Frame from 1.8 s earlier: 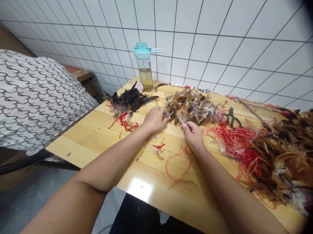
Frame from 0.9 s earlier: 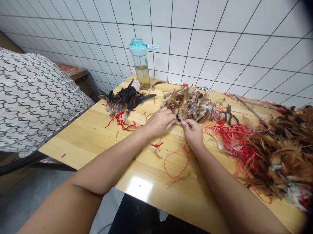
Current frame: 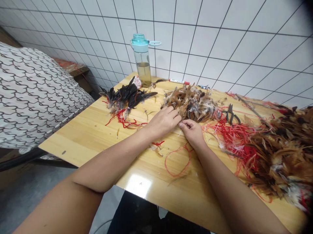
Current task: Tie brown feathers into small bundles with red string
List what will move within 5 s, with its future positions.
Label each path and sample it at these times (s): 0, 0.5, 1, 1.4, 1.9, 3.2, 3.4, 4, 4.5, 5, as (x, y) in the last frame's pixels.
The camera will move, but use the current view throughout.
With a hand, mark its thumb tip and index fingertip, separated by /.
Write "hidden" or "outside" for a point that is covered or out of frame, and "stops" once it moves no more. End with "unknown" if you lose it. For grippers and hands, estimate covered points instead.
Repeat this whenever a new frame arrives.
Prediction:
left hand: (180, 122)/(176, 122) (163, 110)/(166, 111) (169, 112)/(172, 113) (176, 119)/(176, 121) (178, 121)/(178, 122) (174, 114)/(170, 116) (181, 116)/(174, 117) (179, 122)/(176, 120) (180, 118)/(175, 116) (181, 118)/(175, 118)
right hand: (179, 123)/(179, 126) (184, 119)/(183, 122) (183, 120)/(183, 124) (182, 121)/(182, 125) (178, 123)/(178, 127) (182, 120)/(182, 124) (181, 121)/(181, 125) (179, 122)/(179, 126) (182, 120)/(182, 124) (181, 121)/(181, 125)

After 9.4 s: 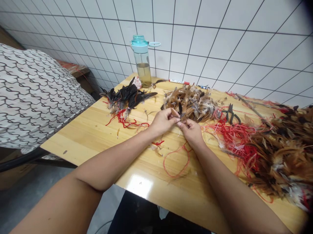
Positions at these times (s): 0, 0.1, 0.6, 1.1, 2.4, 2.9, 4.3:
small bunch of brown feathers: (180, 116) (180, 116) (183, 114) (181, 115) (181, 117) (179, 118) (188, 112)
left hand: (179, 120)/(179, 117) (178, 117)/(178, 114) (161, 117)/(164, 117) (172, 113)/(171, 112) (183, 121)/(177, 119) (180, 123)/(177, 123) (170, 115)/(171, 113)
right hand: (178, 122)/(182, 128) (179, 122)/(182, 128) (182, 119)/(183, 125) (181, 120)/(182, 125) (180, 123)/(182, 128) (178, 125)/(178, 130) (187, 117)/(184, 122)

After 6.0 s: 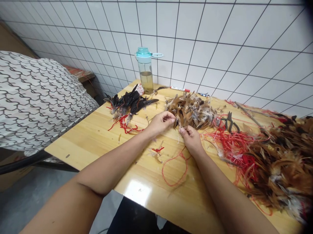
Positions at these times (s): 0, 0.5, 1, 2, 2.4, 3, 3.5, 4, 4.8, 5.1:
left hand: (174, 120)/(173, 119) (160, 110)/(164, 109) (165, 106)/(166, 106) (150, 110)/(153, 109) (157, 116)/(159, 114) (156, 115)/(157, 116) (170, 122)/(170, 123) (176, 129)/(172, 129) (172, 122)/(173, 120) (156, 114)/(157, 116)

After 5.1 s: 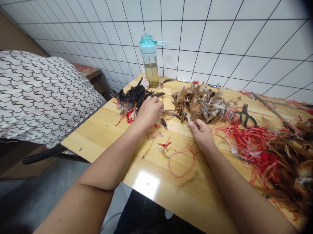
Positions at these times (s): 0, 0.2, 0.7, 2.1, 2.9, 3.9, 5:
left hand: (162, 109)/(163, 110) (163, 111)/(165, 112) (163, 113)/(164, 113) (184, 122)/(184, 122) (190, 126)/(186, 124) (158, 110)/(162, 108) (186, 124)/(184, 125)
right hand: (188, 122)/(191, 128) (188, 122)/(190, 128) (188, 123)/(190, 129) (186, 125)/(190, 131) (184, 126)/(184, 131) (188, 124)/(189, 129) (186, 124)/(188, 129)

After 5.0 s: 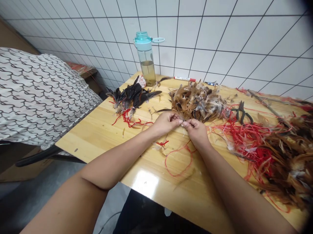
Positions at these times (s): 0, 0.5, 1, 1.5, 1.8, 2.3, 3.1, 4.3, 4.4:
short dark feather: (161, 123) (161, 123) (161, 123) (167, 122) (178, 124) hidden hidden hidden hidden
left hand: (183, 122)/(181, 123) (181, 120)/(179, 118) (159, 117)/(161, 116) (165, 121)/(166, 123) (174, 122)/(176, 124) (179, 121)/(178, 123) (153, 105)/(154, 105) (145, 107)/(148, 107) (143, 107)/(145, 108)

